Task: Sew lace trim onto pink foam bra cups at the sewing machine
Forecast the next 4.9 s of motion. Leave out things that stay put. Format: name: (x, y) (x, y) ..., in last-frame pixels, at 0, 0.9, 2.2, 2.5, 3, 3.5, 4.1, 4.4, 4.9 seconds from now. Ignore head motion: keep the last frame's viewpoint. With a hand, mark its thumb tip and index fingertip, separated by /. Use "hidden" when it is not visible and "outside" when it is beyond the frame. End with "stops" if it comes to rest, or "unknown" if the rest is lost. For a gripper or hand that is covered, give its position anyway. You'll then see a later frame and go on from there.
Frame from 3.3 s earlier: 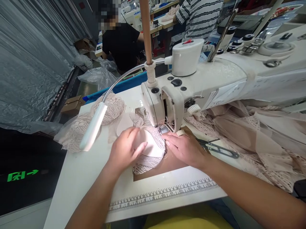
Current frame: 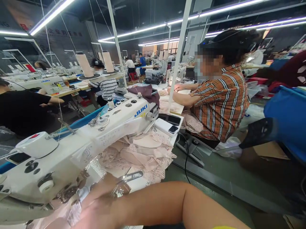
pink foam bra cup with lace: (67, 220) outside outside outside outside outside outside outside outside
right hand: outside outside (83, 209)/(80, 213) (84, 207)/(80, 210) (86, 206)/(82, 210) (86, 206)/(84, 210) (87, 206)/(81, 213) (86, 207)/(80, 214) (88, 207)/(81, 211)

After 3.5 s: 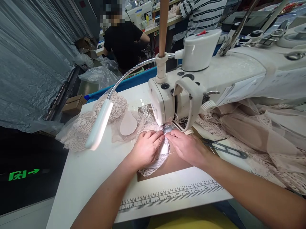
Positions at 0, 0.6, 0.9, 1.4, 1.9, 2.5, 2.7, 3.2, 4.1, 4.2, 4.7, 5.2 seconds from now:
pink foam bra cup with lace: (155, 155) (155, 152) (155, 152) (155, 150) (154, 147) (150, 135) (150, 134) (150, 137) (149, 136) stops
left hand: (158, 146)/(166, 136) (157, 143)/(166, 135) (158, 144)/(166, 137) (157, 143)/(165, 136) (158, 143)/(164, 135) (160, 148)/(160, 140) (160, 147)/(156, 148) (157, 143)/(156, 147) (160, 148)/(165, 138) (159, 148)/(164, 139) (160, 154)/(166, 150) (160, 157)/(166, 154)
right hand: (174, 138)/(168, 139) (175, 139)/(168, 139) (175, 139)/(167, 140) (175, 140)/(167, 139) (173, 141)/(167, 141) (175, 139)/(166, 140) (175, 139)/(167, 141) (175, 142)/(167, 141) (176, 139)/(166, 135) (176, 141)/(165, 138) (176, 149)/(165, 151) (177, 153)/(167, 155)

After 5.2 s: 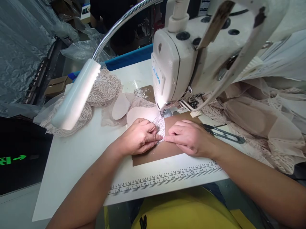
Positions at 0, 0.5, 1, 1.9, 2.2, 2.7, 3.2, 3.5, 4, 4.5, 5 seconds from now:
pink foam bra cup with lace: (146, 119) (146, 117) (147, 118) (146, 116) (146, 114) (142, 110) (139, 106) (142, 114) (150, 129) (146, 132) (152, 134)
left hand: (158, 142)/(163, 139) (159, 135)/(164, 131) (155, 129)/(163, 121) (154, 130)/(162, 125) (153, 129)/(162, 121) (153, 125)/(163, 120) (151, 122)/(160, 114) (159, 132)/(154, 118) (155, 152)/(161, 145) (151, 125)/(144, 134) (154, 148)/(155, 144)
right hand: (175, 138)/(165, 140) (175, 134)/(165, 134) (175, 133)/(167, 133) (177, 133)/(165, 132) (177, 133)/(167, 134) (177, 125)/(166, 123) (175, 123)/(166, 122) (175, 122)/(167, 120) (173, 126)/(165, 126) (163, 143)/(163, 124) (175, 146)/(173, 147)

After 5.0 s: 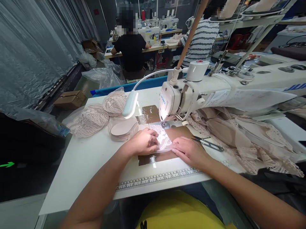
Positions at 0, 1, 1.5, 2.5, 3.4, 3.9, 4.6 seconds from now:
pink foam bra cup with lace: (157, 139) (158, 137) (155, 133) (150, 125) (169, 161) (165, 163) (165, 164)
left hand: (158, 148)/(158, 146) (165, 139)/(166, 131) (162, 135)/(164, 129) (157, 132)/(160, 126) (168, 158)/(169, 144) (164, 143)/(161, 144) (166, 145)/(166, 150)
right hand: (174, 148)/(172, 150) (174, 145)/(172, 145) (173, 142)/(169, 142) (175, 137)/(169, 132) (208, 143)/(198, 134) (181, 144)/(172, 138) (168, 143)/(163, 143)

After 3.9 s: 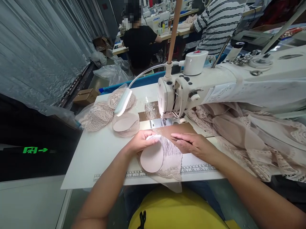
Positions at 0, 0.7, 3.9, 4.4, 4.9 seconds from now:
red and yellow handled scissors: hidden hidden hidden outside (184, 154)
left hand: (160, 140)/(159, 141) (161, 142)/(162, 146) (162, 138)/(162, 140) (162, 141)/(161, 145) (160, 143)/(162, 143)
right hand: (178, 141)/(171, 135) (165, 140)/(161, 140) unknown

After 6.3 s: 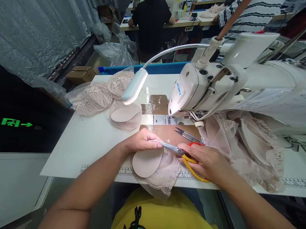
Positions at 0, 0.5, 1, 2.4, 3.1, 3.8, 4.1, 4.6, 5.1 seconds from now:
red and yellow handled scissors: (185, 155) (183, 154) (182, 154) (187, 155) (183, 155) (195, 155) outside outside outside
left hand: (163, 146)/(164, 147) (162, 147)/(163, 148) (163, 147)/(160, 151) (163, 145)/(162, 147) (163, 148)/(163, 148) (164, 149)/(162, 150) (165, 145)/(162, 148) (169, 145)/(163, 147) (159, 151)/(165, 137)
right hand: (182, 158)/(180, 149) (179, 157)/(176, 146) (178, 154)/(177, 149) (181, 163)/(176, 146) (176, 163)/(174, 152) (184, 156)/(183, 142) (272, 210)/(245, 176) (301, 169)/outside (201, 152)/(192, 141)

